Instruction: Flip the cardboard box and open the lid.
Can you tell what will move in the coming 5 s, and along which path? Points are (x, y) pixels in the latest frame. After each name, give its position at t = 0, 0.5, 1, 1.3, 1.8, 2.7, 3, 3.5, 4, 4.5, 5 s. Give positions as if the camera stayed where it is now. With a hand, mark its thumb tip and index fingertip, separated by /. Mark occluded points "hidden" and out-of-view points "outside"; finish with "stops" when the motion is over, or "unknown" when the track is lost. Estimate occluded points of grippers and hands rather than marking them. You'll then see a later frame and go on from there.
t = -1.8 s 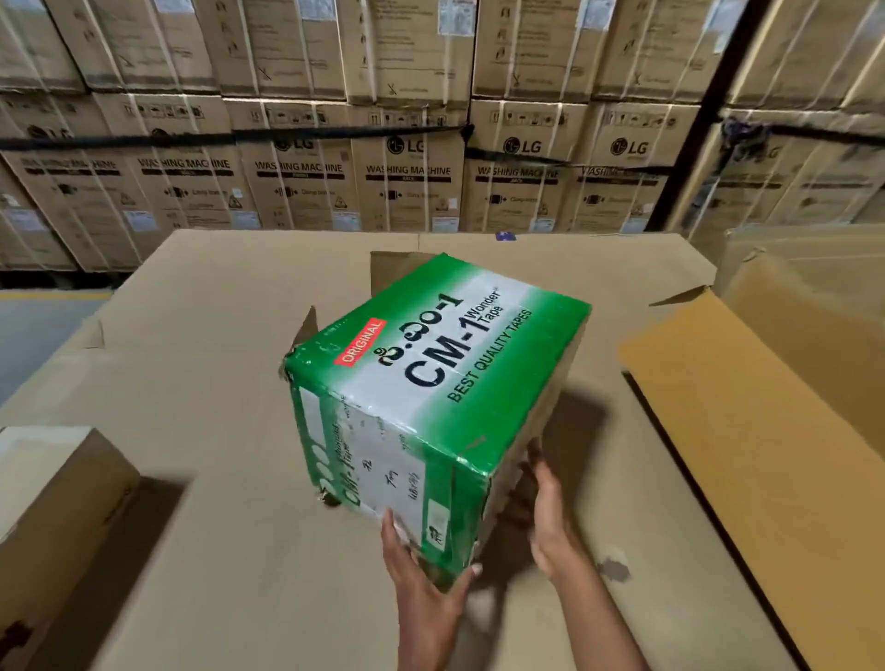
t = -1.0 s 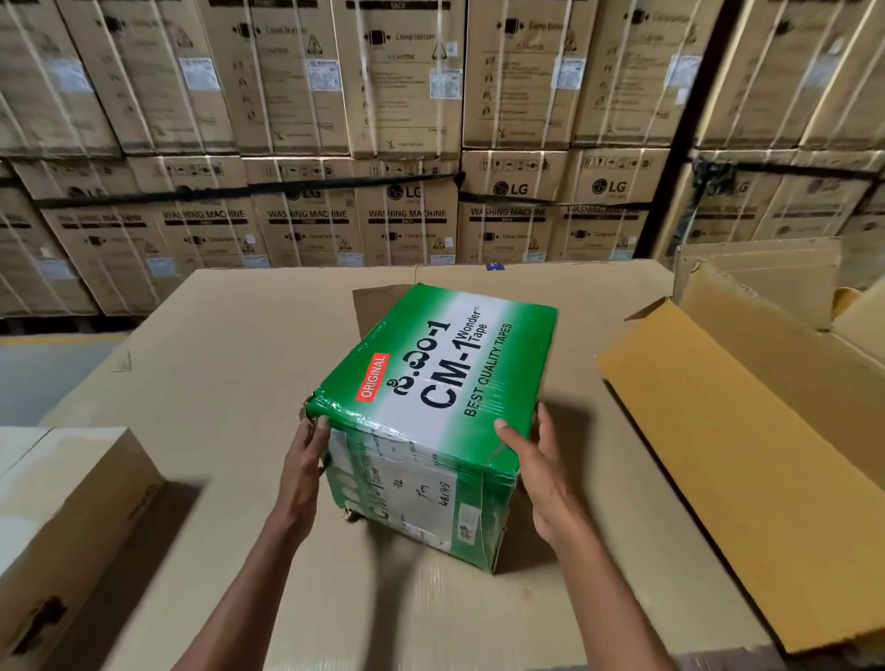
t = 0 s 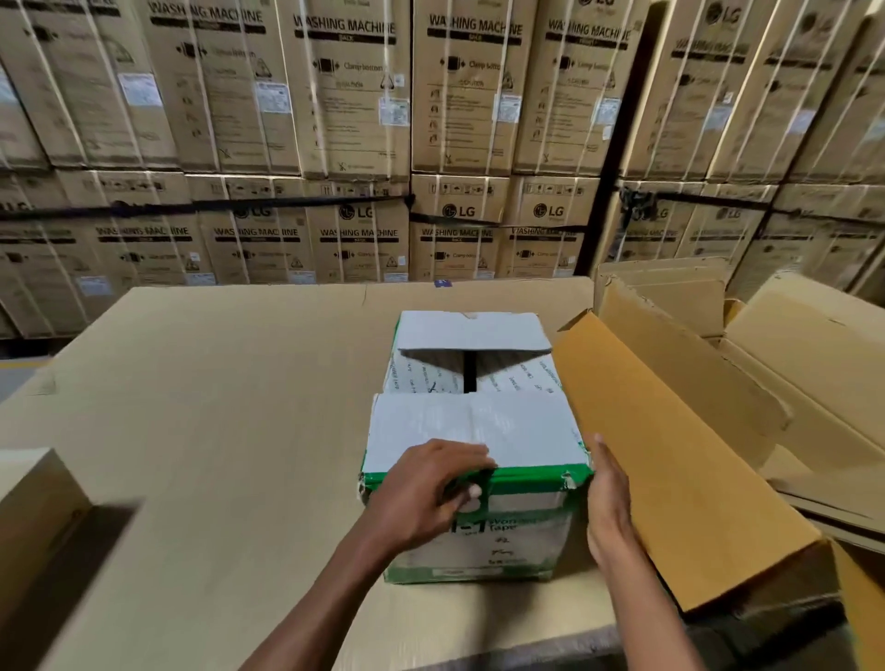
green and white CM-1 tape box: (474, 443) (478, 445) (487, 454) (486, 466) (475, 451) (473, 445) (480, 447) (476, 439) (466, 443) (473, 446) (465, 446)
left hand: (478, 484)/(495, 458) (405, 448)/(385, 406) (386, 431)/(354, 390) (366, 437)/(394, 451) (462, 452)/(470, 453) (485, 478)/(473, 491) (495, 461)/(475, 471) (462, 391)/(443, 410) (340, 376)/(337, 372) (384, 434)/(374, 399) (363, 399)/(381, 406)
right hand: (590, 438)/(575, 428) (551, 436)/(573, 408) (610, 413)/(583, 414) (590, 442)/(578, 460) (505, 528)/(518, 484) (501, 525)/(517, 483) (510, 524)/(528, 470) (525, 501)/(534, 470) (527, 490)/(528, 477) (405, 425)/(405, 439) (435, 371)/(450, 349)

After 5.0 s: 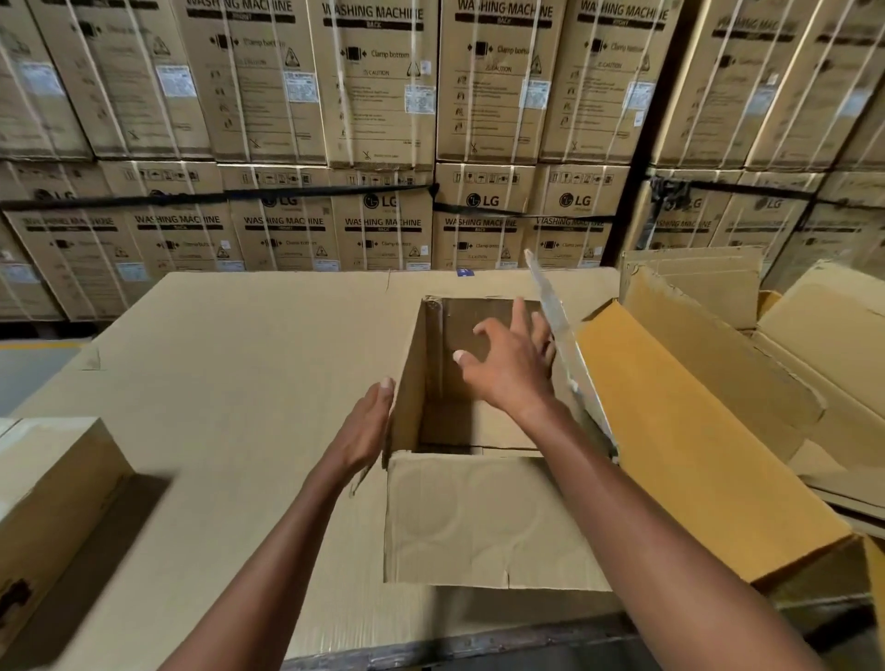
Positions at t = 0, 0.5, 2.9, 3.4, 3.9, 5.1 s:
green and white CM-1 tape box: (487, 426) (490, 425) (631, 182) outside outside (786, 362)
left hand: (389, 376)/(405, 385) (379, 379)/(388, 401) unknown
right hand: (459, 351)/(475, 331) (642, 382)/(657, 369) outside outside outside outside

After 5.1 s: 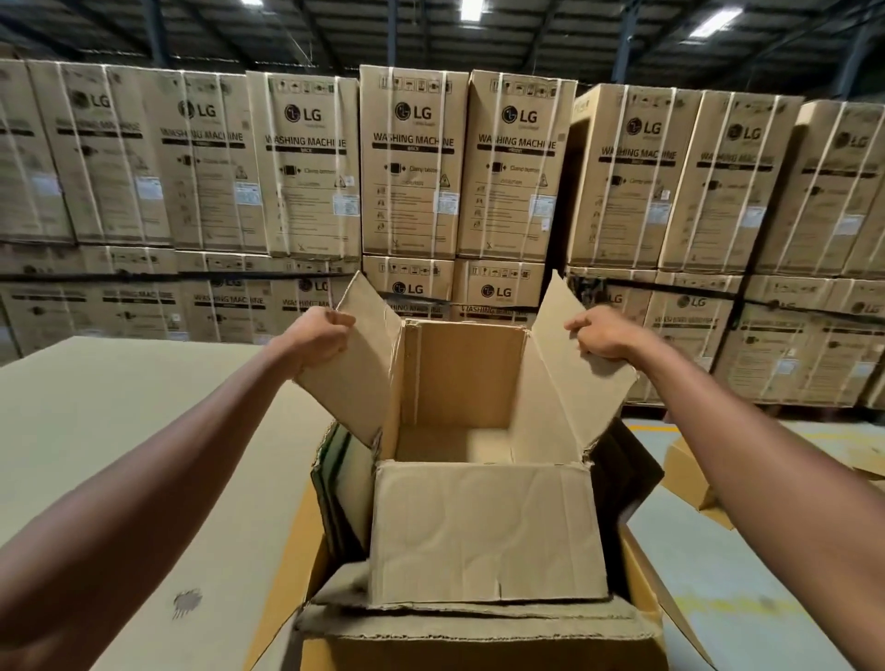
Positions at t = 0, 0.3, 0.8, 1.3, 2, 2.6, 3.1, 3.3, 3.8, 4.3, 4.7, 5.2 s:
green and white CM-1 tape box: (477, 443) (463, 453) (466, 461) (462, 456) (453, 441) (453, 441) hidden hidden hidden hidden hidden hidden
left hand: (342, 341)/(355, 320) (343, 364)/(366, 351) (334, 384)/(345, 363) (306, 393)/(320, 380) (262, 493)/(275, 472) outside outside outside outside outside outside outside
right hand: (590, 341)/(567, 326) (585, 368)/(565, 351) (597, 393)/(580, 376) (619, 414)/(618, 404) (520, 423)/(515, 407) (148, 619)/(134, 618) outside outside outside outside outside outside

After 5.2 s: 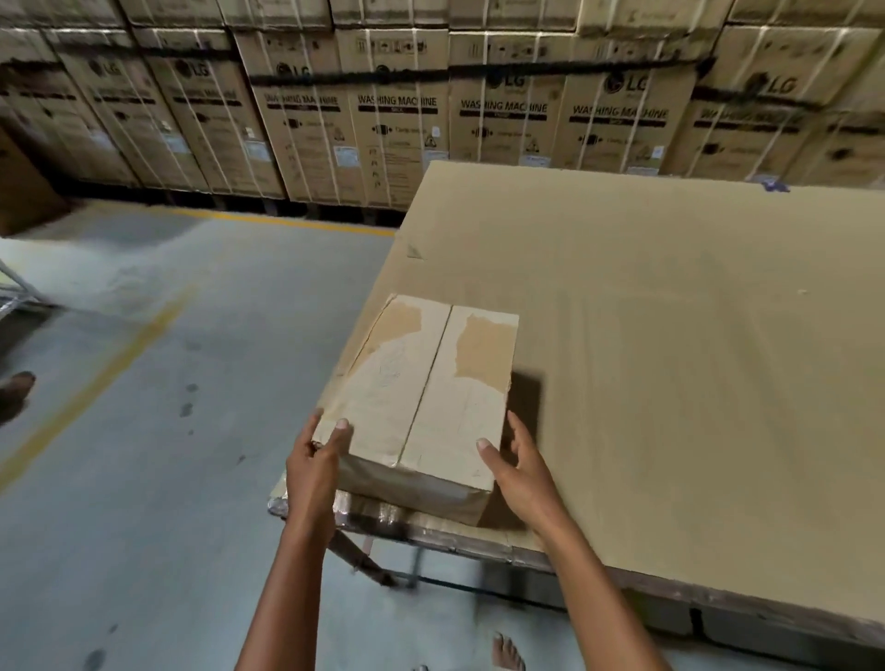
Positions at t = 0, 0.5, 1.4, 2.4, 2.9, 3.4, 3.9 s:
small brown PICO cardboard box: (422, 404) (472, 392) (562, 411) (574, 425) (577, 440) (576, 435) (589, 445)
left hand: (353, 418)/(322, 405) (440, 430)/(451, 404) (493, 456)/(513, 444) (530, 436)/(511, 401) (432, 390)/(434, 365) (472, 435)/(482, 444) (476, 413)/(506, 411)
right hand: (480, 437)/(510, 407) (522, 455)/(551, 424) (642, 472)/(642, 446) (546, 503)/(570, 455) (716, 475)/(712, 427) (696, 526)/(685, 516) (741, 492)/(733, 482)

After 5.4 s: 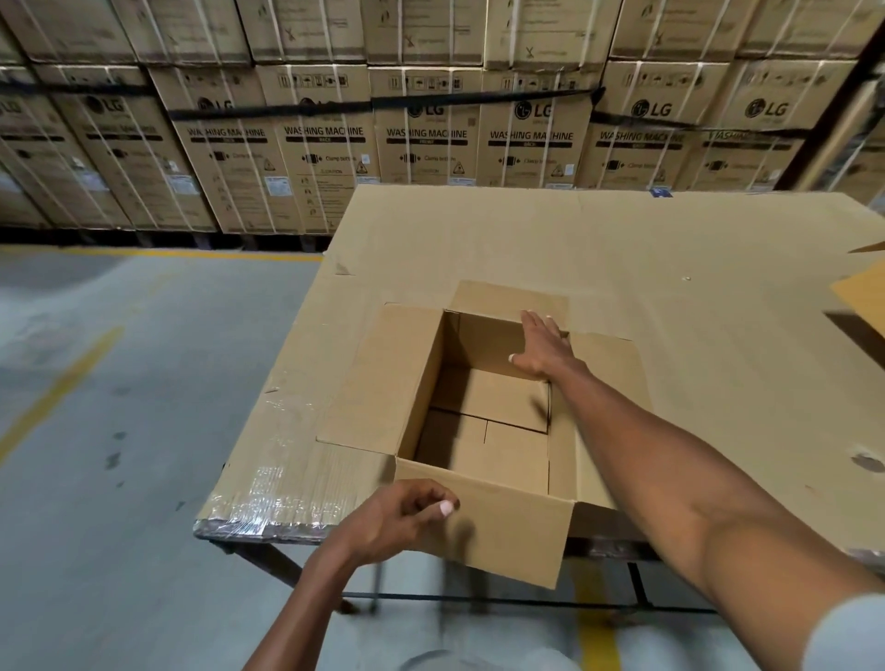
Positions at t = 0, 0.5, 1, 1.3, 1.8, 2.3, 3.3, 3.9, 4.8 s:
small brown PICO cardboard box: (487, 415) (492, 417) (490, 420) (484, 421) (537, 455) outside outside outside outside
left hand: (452, 504)/(455, 508) (384, 380)/(383, 349) (366, 389)/(373, 366) (382, 381)/(405, 346) (427, 391)/(452, 342) (740, 433)/(769, 370) outside outside outside
right hand: (515, 359)/(526, 312) (597, 390)/(606, 365) (634, 440)/(636, 412) (612, 427)/(611, 384) (702, 496)/(708, 438) outside unknown

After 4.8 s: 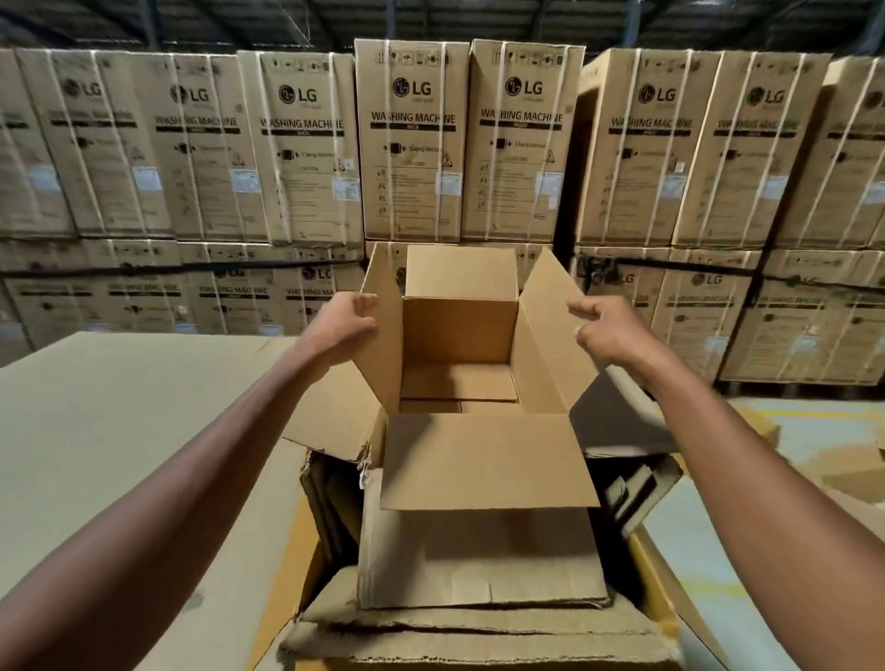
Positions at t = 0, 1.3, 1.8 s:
small brown PICO cardboard box: (470, 374) (463, 411) (461, 413)
left hand: (366, 333)/(371, 296) (404, 438)/(409, 428) (409, 427)/(413, 399)
right hand: (586, 335)/(571, 299) (528, 435)/(519, 422) (512, 438)/(518, 422)

